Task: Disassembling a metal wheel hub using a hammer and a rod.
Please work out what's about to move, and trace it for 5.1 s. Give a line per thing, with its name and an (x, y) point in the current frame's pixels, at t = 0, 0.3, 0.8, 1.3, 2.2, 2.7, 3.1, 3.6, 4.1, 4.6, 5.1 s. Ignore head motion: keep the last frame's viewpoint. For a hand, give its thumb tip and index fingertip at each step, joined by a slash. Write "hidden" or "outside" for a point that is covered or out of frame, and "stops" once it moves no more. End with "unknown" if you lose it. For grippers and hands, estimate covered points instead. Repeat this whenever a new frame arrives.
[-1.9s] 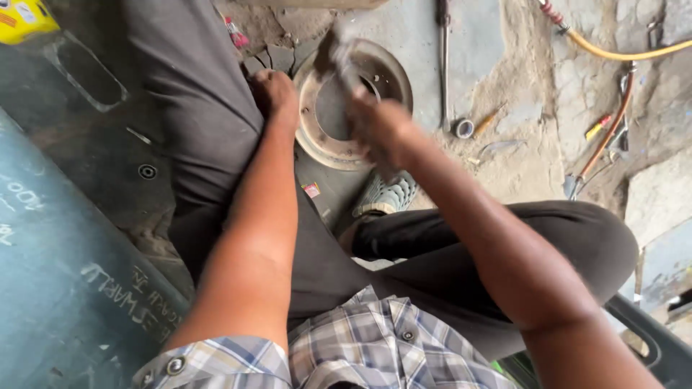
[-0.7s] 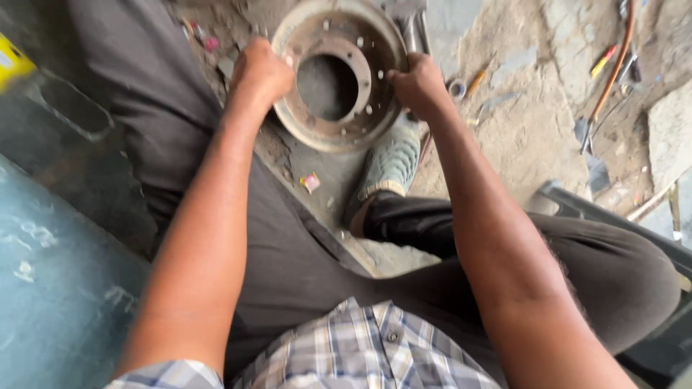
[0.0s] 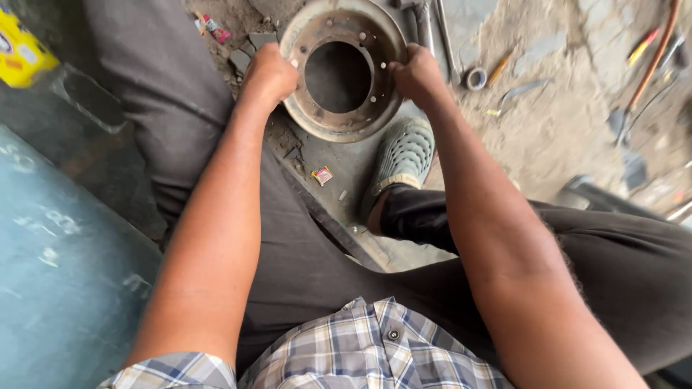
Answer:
left hand: (292, 67)/(284, 62) (296, 58)/(286, 56) (295, 63)/(282, 57) (283, 71)/(278, 57) (285, 75)/(279, 62) (280, 75)/(277, 62) (284, 67)/(275, 51) (285, 66)/(273, 46) (285, 70)/(276, 47) (286, 68)/(279, 55) (288, 69)/(282, 57)
right hand: (388, 65)/(394, 62) (389, 55)/(398, 47) (388, 65)/(396, 61) (389, 64)/(395, 64) (390, 61)/(396, 61) (386, 65)/(392, 62) (388, 69)/(394, 70) stops

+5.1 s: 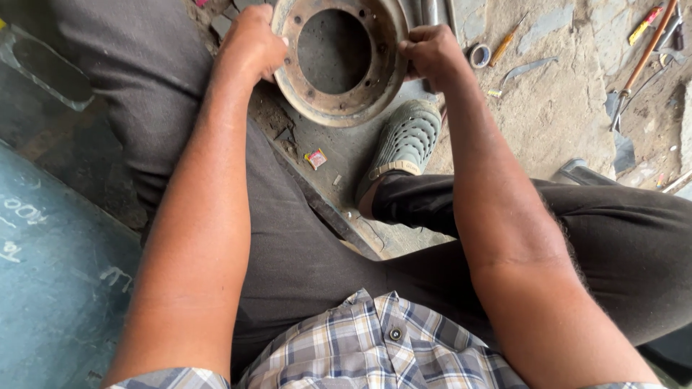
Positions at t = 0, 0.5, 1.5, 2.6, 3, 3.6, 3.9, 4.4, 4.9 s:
steel hammer with metal handle: (430, 16) (430, 16) (423, 52) (284, 125) (283, 101) (277, 79) (257, 172) (283, 97) (304, 113)
rusty beige wheel rim half: (339, 53) (337, 56) (333, 1) stops
left hand: (284, 41)/(277, 28) (280, 46)/(279, 32) outside (361, 110)/(367, 84) (369, 111)/(371, 85) (363, 121)/(363, 109) (360, 113)/(371, 79) (374, 112)/(380, 82) (376, 115)/(385, 87)
right hand: (402, 45)/(400, 43) (401, 44)/(399, 47) (436, 37)/(435, 28) (337, 137)/(331, 114) (330, 129)/(325, 113) (336, 125)/(324, 85) (311, 182)/(285, 150) (333, 145)/(323, 114) (349, 145)/(339, 123)

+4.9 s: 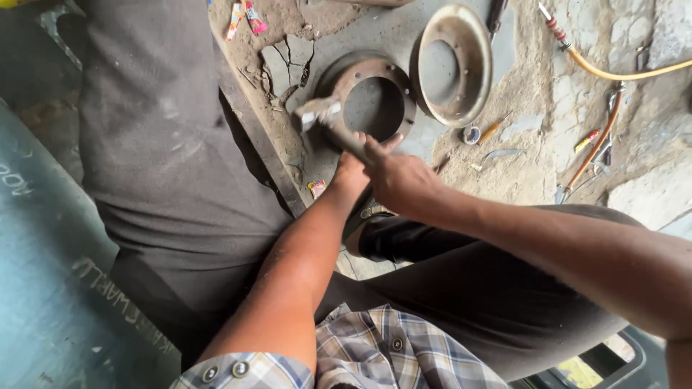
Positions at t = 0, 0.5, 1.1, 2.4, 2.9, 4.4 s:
steel hammer with metal handle: (346, 138) (351, 147) (538, 44) (513, 122) stops
rusty beige wheel rim half: (452, 66) (452, 66) (452, 66) (483, 61) (396, 103) (387, 108)
left hand: (384, 153)/(398, 132) (382, 150)/(390, 125) (369, 154)/(401, 127) (335, 14)/(328, 16) (323, 80)/(327, 78) (317, 90)/(316, 90)
right hand: (376, 174)/(370, 153) (380, 171)/(373, 143) (536, 78)/(547, 82) (509, 46)/(504, 64) (423, 105)/(423, 116) (422, 118)/(417, 127)

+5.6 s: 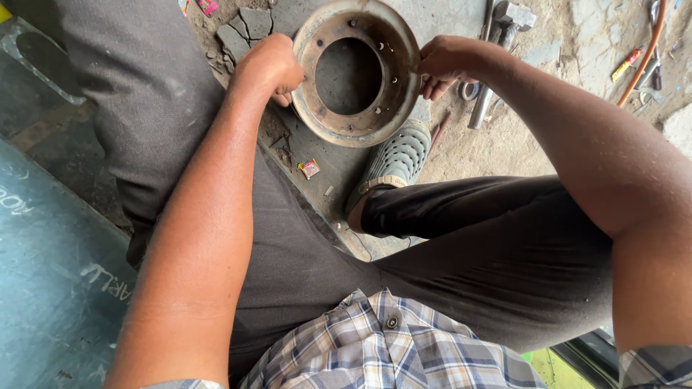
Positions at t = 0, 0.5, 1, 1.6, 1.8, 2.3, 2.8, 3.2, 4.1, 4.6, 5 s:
left hand: (284, 80)/(286, 92) (285, 83)/(283, 86) (286, 70)/(282, 67) (285, 70)/(284, 73) (286, 70)/(280, 68) (286, 69)/(280, 72) stops
right hand: (415, 67)/(412, 75) (410, 77)/(410, 81) (405, 67)/(403, 62) (410, 61)/(408, 63) stops

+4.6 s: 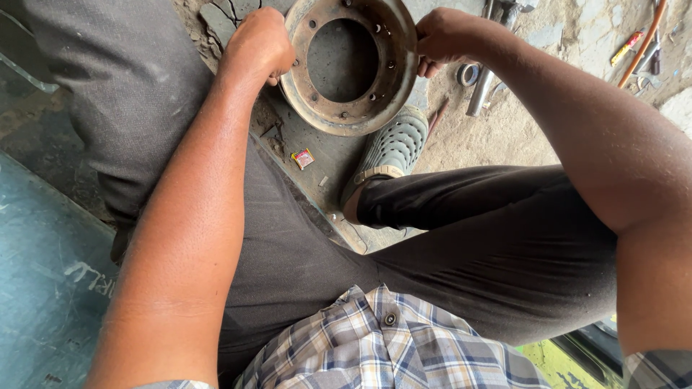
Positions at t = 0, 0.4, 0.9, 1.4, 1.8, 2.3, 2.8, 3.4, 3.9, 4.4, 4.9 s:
left hand: (279, 56)/(269, 60) (277, 56)/(270, 61) (276, 57)/(271, 62) (279, 58)/(270, 58) (276, 60)/(276, 63) (275, 63)/(273, 59) (276, 60)/(274, 60) (278, 60)/(272, 59) (278, 60)/(275, 64) (264, 46)/(257, 32) (275, 35)/(265, 34)
right hand: (407, 48)/(410, 54) (409, 48)/(410, 52) (408, 47)/(409, 52) (408, 49)/(407, 54) (411, 43)/(411, 49) (410, 45)/(411, 52) (411, 44)/(412, 50) (408, 45)/(413, 53) (409, 46)/(409, 53) (327, 120)/(332, 91) (425, 5)/(420, 7)

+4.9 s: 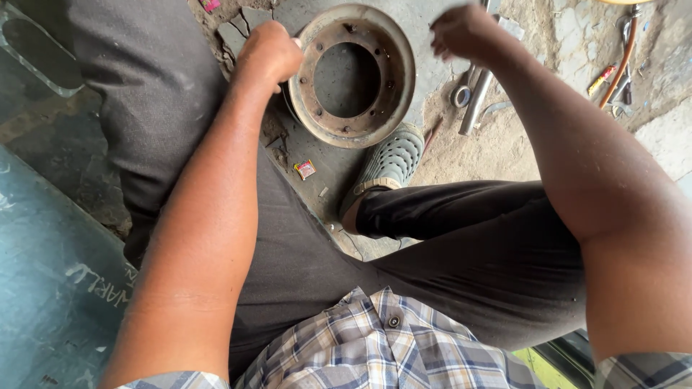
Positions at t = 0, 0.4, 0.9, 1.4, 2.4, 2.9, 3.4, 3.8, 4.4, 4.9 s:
steel hammer with metal handle: (483, 78) (483, 78) (483, 78) (483, 78) (483, 78) (483, 78) (483, 78) (483, 78) (487, 67) (489, 61)
rusty beige wheel rim half: (351, 76) (354, 75) (354, 76) (355, 73) (355, 77) (353, 76) (350, 74) (356, 78) (349, 75) (343, 88)
left hand: (295, 50)/(284, 49) (293, 62)/(290, 56) (295, 66)/(290, 60) (297, 62)/(292, 56) (300, 70)/(292, 58) (296, 73)/(288, 61) (291, 82)/(282, 40) (291, 66)/(295, 54) (288, 66)/(284, 65) (295, 74)/(297, 74)
right hand: (432, 32)/(427, 33) (406, 60)/(400, 60) (407, 67)/(402, 63) (402, 68)/(398, 68) (405, 71)/(400, 71) (404, 70)/(404, 70) (394, 59)/(412, 57) (322, 146)/(329, 137) (478, 65)/(489, 62) (473, 82)/(473, 80)

